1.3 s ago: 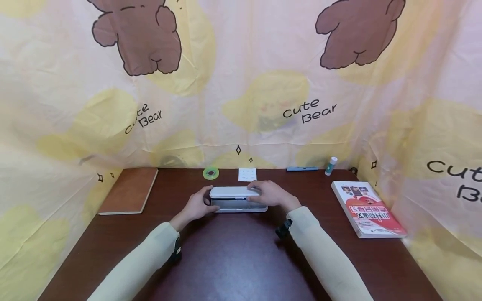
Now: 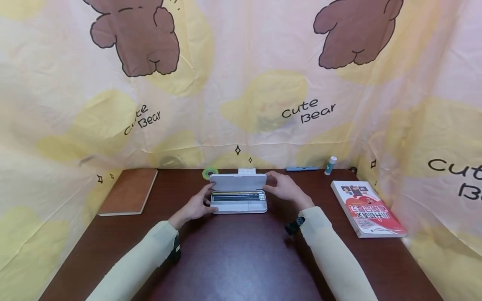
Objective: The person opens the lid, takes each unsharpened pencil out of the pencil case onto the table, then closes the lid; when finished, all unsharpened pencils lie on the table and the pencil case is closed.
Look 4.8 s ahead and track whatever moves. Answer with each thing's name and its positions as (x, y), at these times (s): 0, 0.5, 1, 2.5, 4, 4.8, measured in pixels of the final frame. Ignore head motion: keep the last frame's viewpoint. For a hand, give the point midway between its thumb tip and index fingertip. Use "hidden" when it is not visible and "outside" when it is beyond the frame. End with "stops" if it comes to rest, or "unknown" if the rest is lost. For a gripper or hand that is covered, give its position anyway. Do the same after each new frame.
dark unsharpened pencil: hidden hidden (236, 198) (237, 195) (289, 194) (293, 196)
right hand: (267, 182) (268, 191) (261, 197) (264, 196) (312, 195) (306, 193)

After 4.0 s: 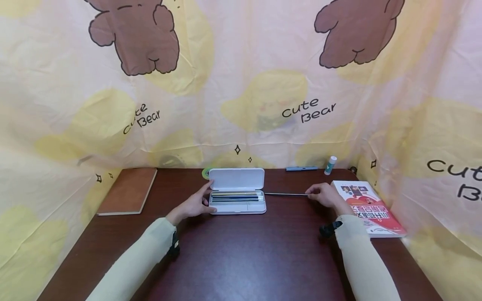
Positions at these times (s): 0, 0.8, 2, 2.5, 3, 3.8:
right hand: (312, 195) (306, 193) (261, 197) (258, 198) (258, 200) (267, 195)

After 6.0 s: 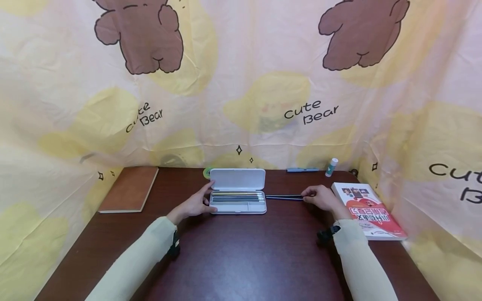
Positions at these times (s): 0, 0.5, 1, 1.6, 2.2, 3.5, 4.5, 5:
dark blue unsharpened pencil: hidden hidden hidden (234, 201) (234, 200) (265, 195) (289, 201) (290, 204)
right hand: (307, 197) (293, 194) (273, 195) (261, 200) (258, 202) (293, 195) (313, 203) (313, 203)

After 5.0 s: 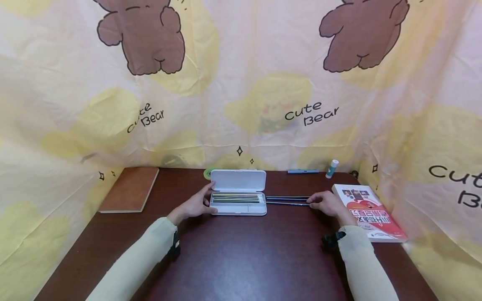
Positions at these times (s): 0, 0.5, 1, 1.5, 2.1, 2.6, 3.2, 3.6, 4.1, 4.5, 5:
dark green unsharpened pencil: hidden hidden hidden hidden (233, 199) (235, 200) (234, 199) (242, 198) (258, 197) (275, 202) (287, 205)
right hand: (313, 204) (305, 200) (288, 196) (268, 199) (260, 204) (259, 204) (259, 203) (266, 199) (286, 196) (301, 199) (310, 203)

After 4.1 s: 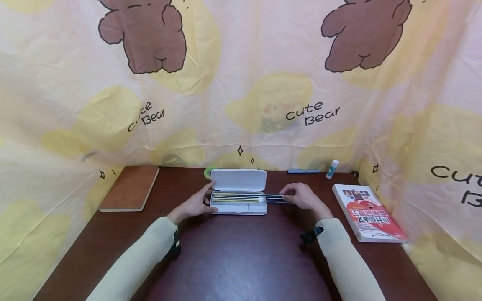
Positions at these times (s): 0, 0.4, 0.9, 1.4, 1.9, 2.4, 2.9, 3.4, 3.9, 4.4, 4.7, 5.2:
dark green unsharpened pencil: (262, 196) (279, 200) (292, 204) (291, 204) (294, 207) stops
right hand: (286, 196) (301, 199) (310, 203) (313, 206) (312, 207) (310, 204) (300, 199) (285, 197) (270, 199) (262, 201) stops

